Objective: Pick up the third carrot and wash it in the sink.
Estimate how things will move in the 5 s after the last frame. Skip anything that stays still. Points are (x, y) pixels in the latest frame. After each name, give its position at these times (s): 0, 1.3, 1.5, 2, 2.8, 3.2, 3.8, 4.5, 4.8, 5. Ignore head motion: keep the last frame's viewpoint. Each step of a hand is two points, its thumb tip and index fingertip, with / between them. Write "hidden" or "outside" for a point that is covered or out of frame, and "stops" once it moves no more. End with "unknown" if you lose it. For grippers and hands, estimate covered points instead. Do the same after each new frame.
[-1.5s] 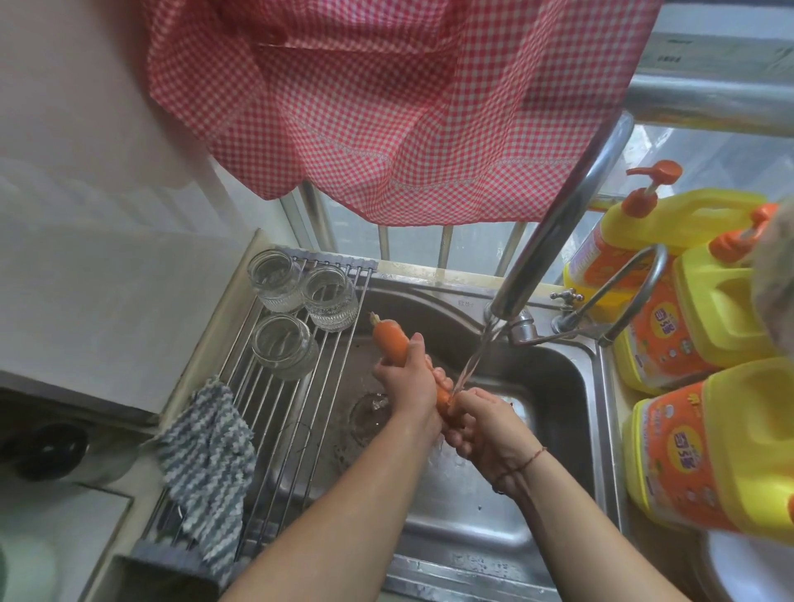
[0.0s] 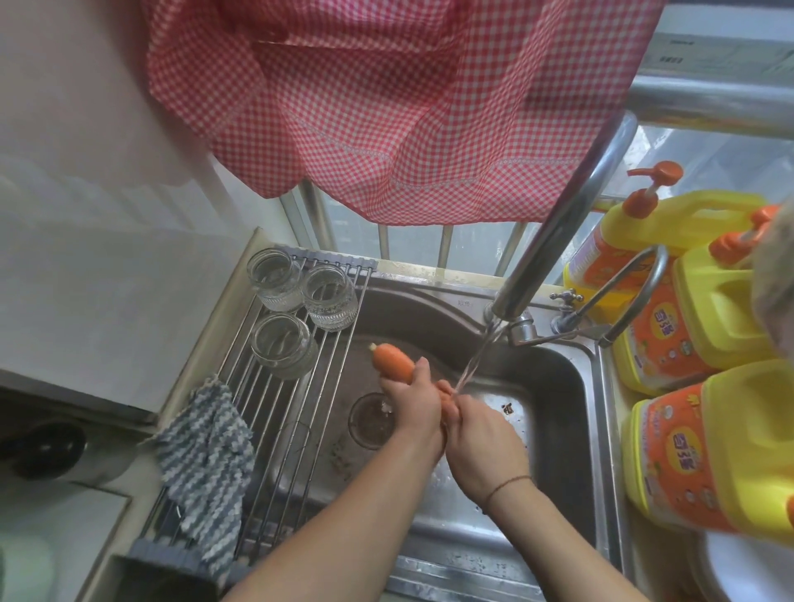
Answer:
orange carrot: (419, 382) (427, 384) (428, 380) (427, 375) (429, 393) (436, 396) (444, 387) (451, 410) (460, 413) (465, 409)
left hand: (421, 361)/(409, 370) (441, 383)/(447, 381) (453, 387)/(446, 370) (448, 387)/(447, 364) (411, 389)/(447, 406) (458, 445)/(459, 400) (422, 399)/(439, 422) (450, 427)/(452, 465) (448, 432)/(446, 399) (432, 409)/(441, 398)
right hand: (446, 397)/(444, 412) (454, 417)/(454, 448) (453, 401)/(440, 421) (456, 385)/(444, 423) (471, 408)/(464, 423) (428, 368)/(420, 402) (433, 377)/(420, 395) (442, 388)/(434, 419) (456, 383)/(436, 404) (474, 389)/(461, 397)

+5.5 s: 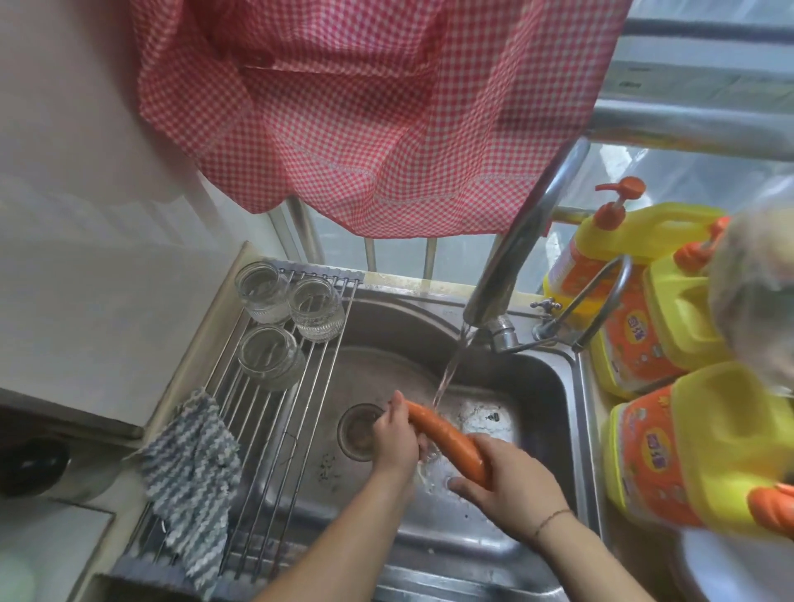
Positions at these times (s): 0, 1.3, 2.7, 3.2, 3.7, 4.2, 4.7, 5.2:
orange carrot: (450, 441) (454, 475) (477, 479) (467, 470) (465, 473) (466, 474) (477, 477) (478, 484)
left hand: (398, 392)/(419, 421) (430, 408)/(431, 414) (432, 405)/(435, 428) (415, 395)/(424, 416) (415, 403)/(419, 419) (413, 400)/(425, 427) (421, 413)/(431, 418) (423, 424)/(426, 424)
right hand: (447, 479)/(461, 449) (455, 522)/(473, 520) (485, 534)/(491, 519) (473, 519)/(482, 512) (473, 520)/(483, 513) (467, 529)/(481, 527) (476, 533)/(490, 529) (481, 540)/(497, 533)

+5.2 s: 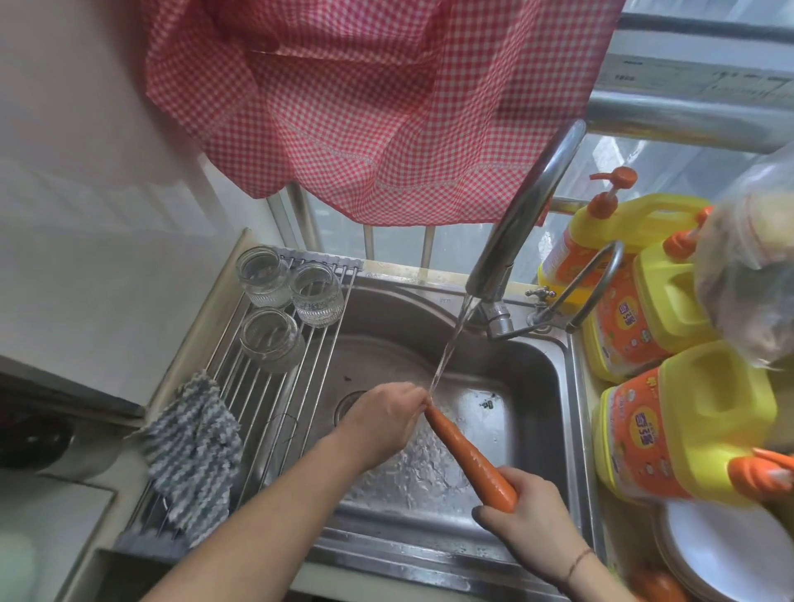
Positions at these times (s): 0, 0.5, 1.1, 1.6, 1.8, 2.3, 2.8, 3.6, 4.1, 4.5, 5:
orange carrot: (474, 460) (469, 460) (476, 462) (477, 457) (476, 459) (472, 466) (478, 455) (473, 426) (476, 430) (478, 431) (484, 434)
left hand: (421, 405)/(424, 406) (413, 408)/(413, 409) (419, 399)/(421, 409) (420, 407)/(415, 411) (413, 408)/(411, 414) (412, 414)/(415, 420) (422, 398)/(421, 412) (417, 380)/(420, 387) (413, 397)/(414, 406) (420, 391)/(422, 397) (429, 381)/(429, 394)
right hand: (477, 513)/(492, 507) (479, 508)/(490, 501) (480, 513)/(505, 506) (489, 508)/(501, 497) (485, 511)/(499, 500) (477, 522)/(491, 507) (480, 507)/(492, 493) (477, 473)/(480, 448) (495, 471)/(495, 448) (489, 478)/(491, 451) (486, 478)/(492, 450)

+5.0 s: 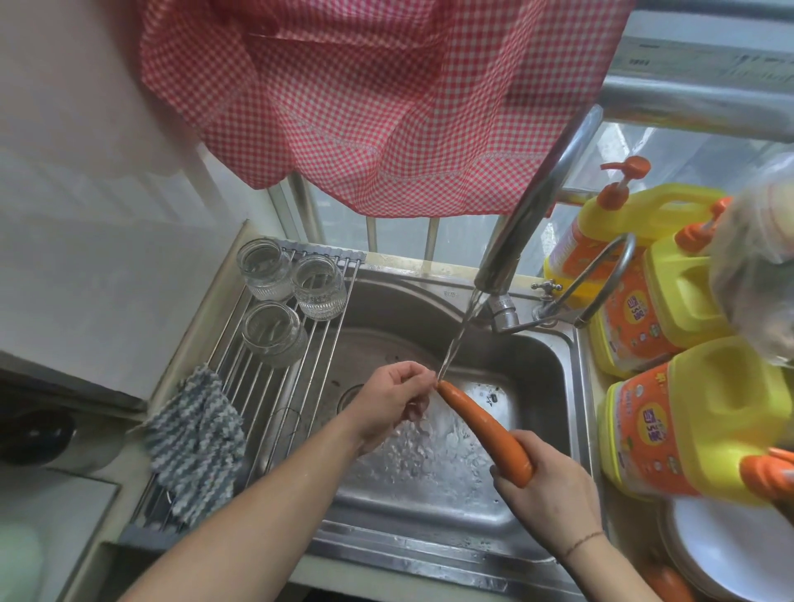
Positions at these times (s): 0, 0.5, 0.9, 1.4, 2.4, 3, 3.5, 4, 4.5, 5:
orange carrot: (489, 429) (478, 433) (475, 436) (476, 436) (478, 440) (461, 415) (449, 432) (454, 440) (451, 388) (420, 375)
left hand: (433, 376)/(434, 389) (418, 384)/(425, 400) (415, 387)/(421, 403) (416, 385)/(426, 400) (419, 381)/(411, 428) (427, 377)/(425, 355) (401, 352)/(432, 379) (423, 362)/(432, 376) (447, 361)/(454, 374) (382, 335)/(418, 353)
right hand: (491, 473)/(497, 446) (492, 474)/(495, 449) (491, 484)/(497, 461) (486, 471)/(494, 449) (477, 482)/(491, 465) (464, 456)/(480, 424) (442, 486)/(460, 464) (461, 496)/(464, 466) (443, 426)/(452, 429) (441, 407)/(457, 414)

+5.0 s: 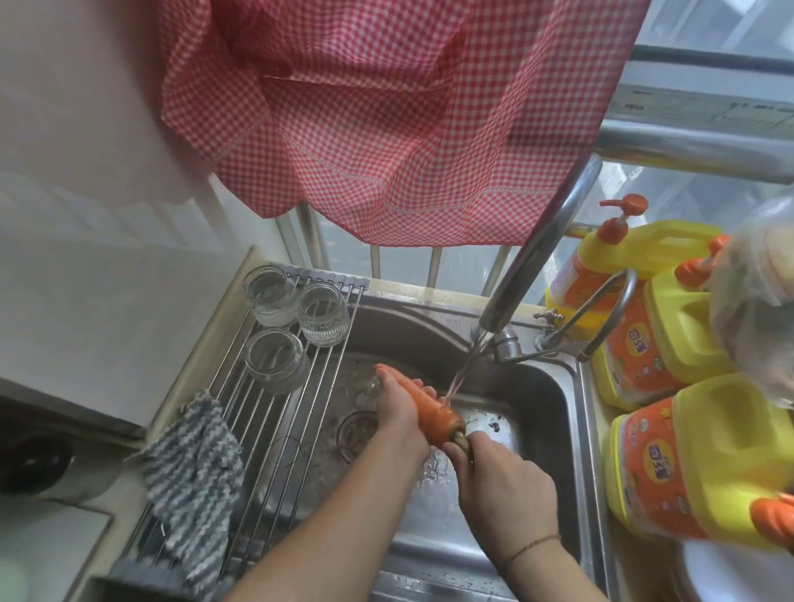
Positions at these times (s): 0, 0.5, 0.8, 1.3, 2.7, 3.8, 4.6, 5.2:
orange carrot: (423, 406) (436, 408) (435, 411) (428, 401) (431, 408) (425, 422) (442, 459) (455, 449)
left hand: (385, 364)/(421, 382) (468, 411)/(455, 395) (455, 408)/(408, 376) (462, 404)/(445, 381) (439, 405)/(445, 401) (443, 423)/(443, 400) (409, 389)/(443, 408) (424, 387)/(441, 405)
right hand: (444, 440)/(460, 447) (462, 415)/(457, 446) (449, 417)/(440, 442) (451, 418)/(447, 464) (449, 424)/(455, 434) (461, 414)/(468, 439) (420, 474)/(440, 431) (450, 474)/(460, 489)

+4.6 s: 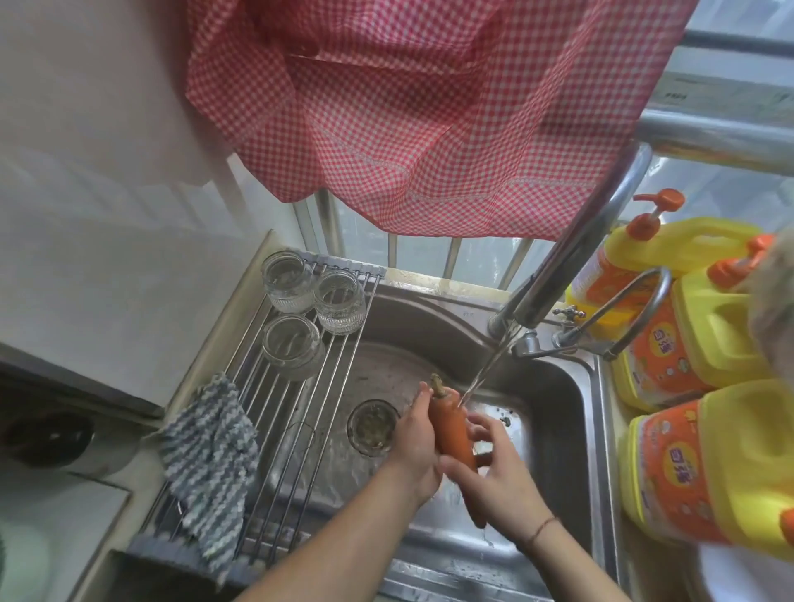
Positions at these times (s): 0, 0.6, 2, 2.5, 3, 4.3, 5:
orange carrot: (458, 452) (472, 443) (450, 408) (455, 416) (474, 437) (450, 425) (474, 436)
left hand: (426, 380)/(459, 401) (441, 379)/(458, 399) (409, 348)/(425, 369) (410, 350)/(443, 363) (427, 360)/(451, 389) (419, 363)/(455, 397) (448, 359)/(481, 399)
right hand: (437, 467)/(457, 424) (465, 468)/(475, 483) (487, 419)/(477, 449) (475, 456)/(498, 481) (519, 487)/(523, 483) (448, 466)/(471, 489) (469, 463)/(481, 473)

